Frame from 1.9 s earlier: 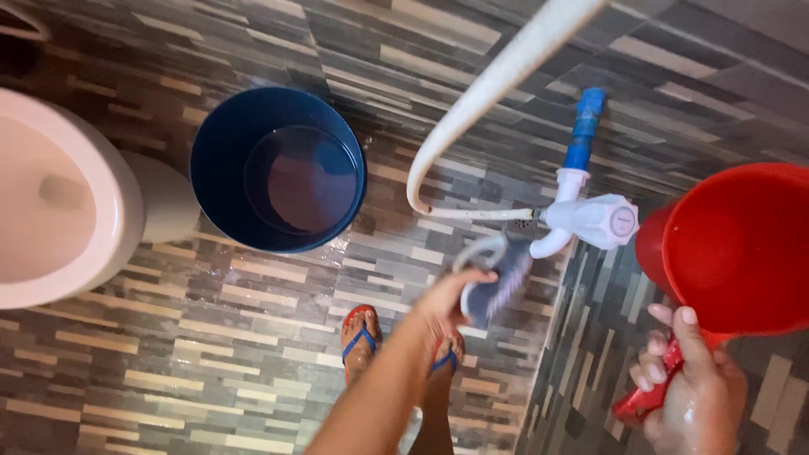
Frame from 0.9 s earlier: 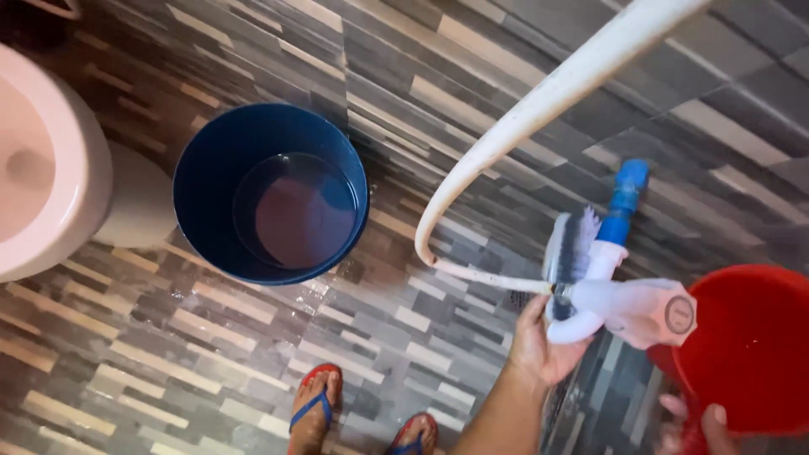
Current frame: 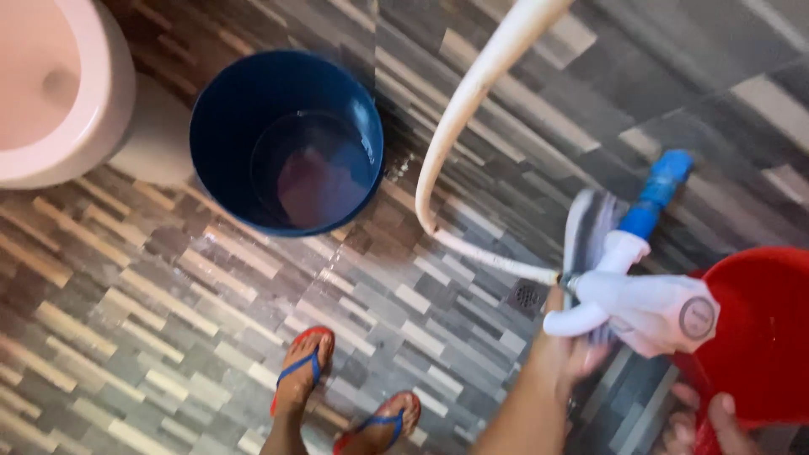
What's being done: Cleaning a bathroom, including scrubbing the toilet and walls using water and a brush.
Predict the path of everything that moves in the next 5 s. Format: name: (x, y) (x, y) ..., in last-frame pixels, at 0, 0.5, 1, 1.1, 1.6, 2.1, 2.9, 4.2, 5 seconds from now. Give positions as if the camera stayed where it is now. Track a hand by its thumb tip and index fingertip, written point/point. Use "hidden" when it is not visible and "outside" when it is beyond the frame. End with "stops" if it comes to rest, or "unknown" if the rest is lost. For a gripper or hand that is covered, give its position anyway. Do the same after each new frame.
white scrub brush: (590, 246) (610, 276) (578, 322) (570, 344) (568, 342) (577, 325) (622, 270) (578, 317) (503, 320)
red plastic water dipper: (756, 339) (792, 360) outside outside outside outside outside outside outside
left hand: (564, 261)/(609, 258) (575, 282)/(616, 277) (557, 301)/(593, 299) (550, 332)/(589, 323) (553, 335)/(593, 324) (553, 318)/(599, 313) (572, 272)/(609, 283) (554, 296)/(595, 296) (477, 320)/(504, 322)
right hand: (714, 396)/(686, 386) (738, 427)/(687, 413) outside/(722, 443) outside/(730, 443) outside/(744, 447) outside outside/(764, 436) (768, 446)/(732, 439) outside/(750, 442)

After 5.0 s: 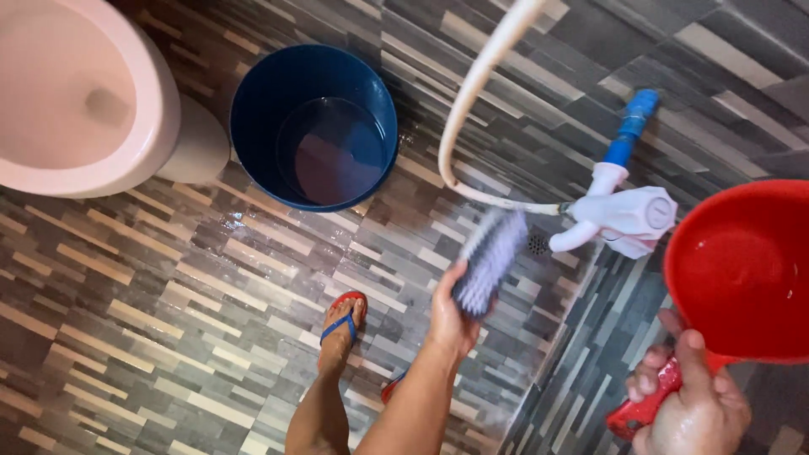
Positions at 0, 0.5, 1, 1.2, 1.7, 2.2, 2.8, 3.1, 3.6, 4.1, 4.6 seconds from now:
white scrub brush: (489, 262) (550, 194) (562, 195) (547, 193) (501, 231) (510, 261) (526, 234) (521, 237) (518, 242) (515, 239) (568, 179)
red plastic water dipper: (746, 272) (728, 295) (764, 309) (780, 315) (807, 322) (777, 305) (755, 269) (745, 259) (741, 257) (747, 255) outside
left hand: (468, 264)/(491, 264) (550, 193)/(548, 188) (564, 169)/(560, 184) (545, 164)/(543, 183) (478, 203)/(491, 216) (502, 241)/(507, 246) (519, 244)/(517, 241) (514, 246)/(517, 241) (516, 256)/(514, 246) (514, 253)/(514, 240) (543, 229)/(521, 134)
right hand: (691, 335)/(676, 317) (686, 342)/(670, 336) unknown

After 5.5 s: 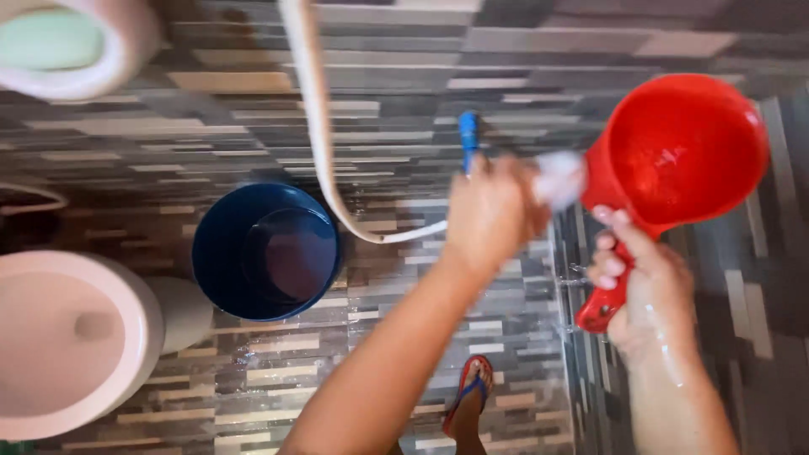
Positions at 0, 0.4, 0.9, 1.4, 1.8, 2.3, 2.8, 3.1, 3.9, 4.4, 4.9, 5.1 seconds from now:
white scrub brush: (550, 182) (527, 172) (522, 179) (422, 187) (429, 132) (427, 150) (452, 156) (490, 153) (422, 196) (454, 277) (500, 239) (488, 264)
red plastic water dipper: (679, 154) (679, 206) (661, 204) (641, 207) (594, 181) (593, 169) (597, 173) (620, 175) (614, 165) (611, 160) (640, 160) (644, 182)
left hand: (539, 221)/(540, 177) (533, 201)/(509, 169) (525, 202)/(506, 168) (447, 189)/(424, 182) (443, 150)/(414, 136) (447, 166)/(422, 153) (461, 167)/(440, 149) (491, 169)/(474, 152) (428, 185)/(420, 185) (482, 299)/(449, 272) (489, 264)/(500, 242) (473, 282)/(480, 263)
right hand: (624, 215)/(603, 215) (625, 265)/(609, 257) (619, 269)/(602, 263) (604, 272)/(586, 265) (569, 250)/(548, 249) (566, 237)/(545, 239) (566, 239)/(546, 240) (578, 240)/(561, 239) (572, 236)/(559, 232) (579, 238)/(565, 234) (621, 248)/(593, 242) (623, 262)/(595, 255)

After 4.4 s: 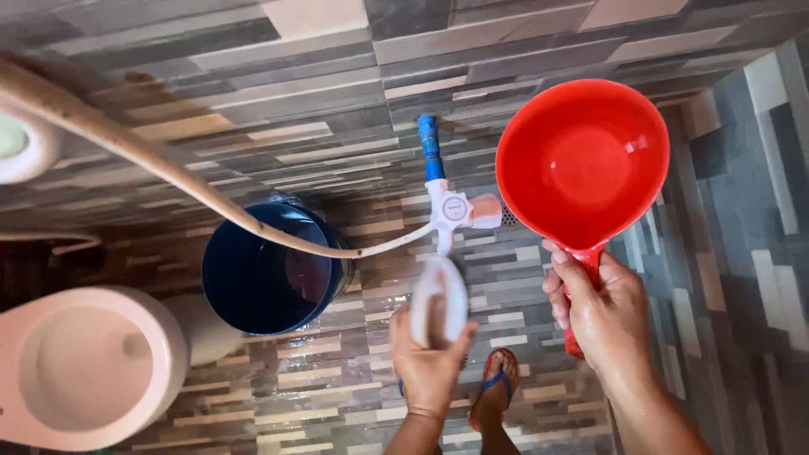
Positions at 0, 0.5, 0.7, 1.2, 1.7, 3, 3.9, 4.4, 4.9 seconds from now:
white scrub brush: (439, 303) (484, 256) (475, 283) (422, 317) (321, 360) (336, 347) (454, 341) (397, 401) (228, 416)
red plastic water dipper: (582, 164) (607, 166) (620, 187) (589, 230) (316, 321) (308, 292) (430, 286) (442, 311) (406, 282)
blue plastic bucket: (272, 268) (272, 268) (272, 268) (272, 268) (272, 268) (289, 280) (421, 262) (379, 311) (379, 311)
left hand: (469, 323)/(432, 299) (476, 283)/(483, 261) (463, 303)/(467, 284) (423, 349)/(413, 328) (330, 367)/(307, 336) (332, 375)/(332, 342) (449, 365)/(452, 330) (390, 423)/(381, 385) outside/(219, 420)
right hand: (556, 255)/(544, 250) (598, 266)/(572, 259) (607, 278)/(580, 269) (564, 344)/(545, 325) (338, 412)/(337, 403) (322, 316)/(345, 304) (453, 313)/(467, 314) (478, 347)/(491, 349) (471, 351)/(471, 341)

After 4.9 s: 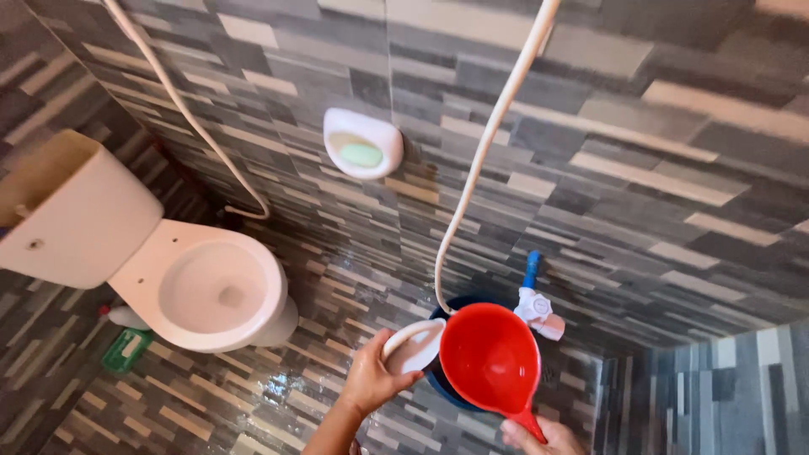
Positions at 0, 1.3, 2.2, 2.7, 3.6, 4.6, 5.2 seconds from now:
white scrub brush: (413, 346) (358, 162) (358, 147) (400, 168) (338, 161) (430, 246) (333, 171)
red plastic water dipper: (489, 359) (383, 127) (425, 201) (425, 202) (393, 150) (438, 222) (418, 209)
left hand: (420, 380)/(404, 346) (364, 182)/(372, 151) (334, 161)/(353, 135) (371, 186)/(392, 161) (345, 186)/(334, 158) (408, 236)/(430, 241) (318, 164)/(332, 174)
right hand: (513, 431)/(511, 428) (327, 207)/(327, 193) (396, 274)/(392, 250) (398, 265)/(395, 247) (350, 214)/(350, 202) (403, 289)/(397, 268) (376, 258)/(377, 253)

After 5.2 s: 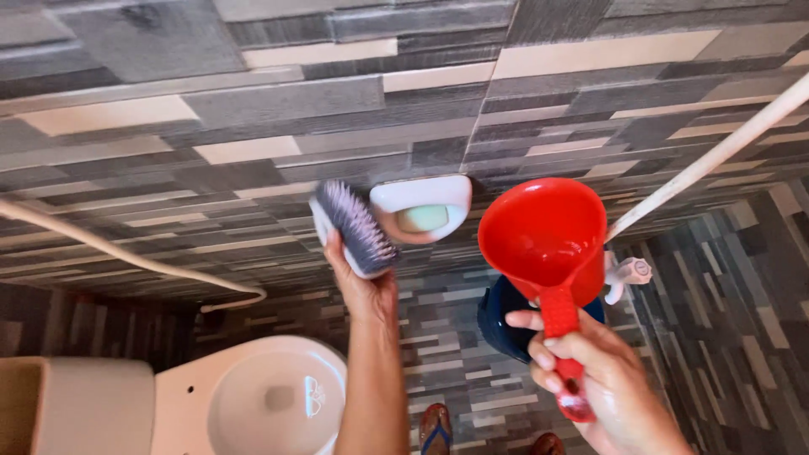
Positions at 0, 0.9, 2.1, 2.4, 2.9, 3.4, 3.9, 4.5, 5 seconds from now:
white scrub brush: (354, 229) (473, 169) (379, 257) (466, 265) (475, 310) (421, 227) (409, 204) (430, 198) (460, 202)
red plastic water dipper: (544, 240) (554, 219) (560, 251) (541, 243) (536, 258) (549, 217) (527, 226) (541, 213) (579, 165)
left hand: (336, 236)/(350, 231) (459, 208)/(462, 163) (357, 268)/(379, 254) (461, 301)/(456, 267) (466, 342)/(458, 312) (413, 250)/(403, 226) (406, 236)/(401, 193) (413, 235)/(408, 195) (467, 240)/(478, 210)
right hand: (556, 338)/(527, 318) (561, 330)/(528, 309) (559, 315)/(531, 304) (510, 289)/(499, 277) (523, 320)/(510, 305) (508, 361)/(501, 328) (534, 351)/(526, 342) (530, 346)/(520, 331) (475, 313)/(535, 246)

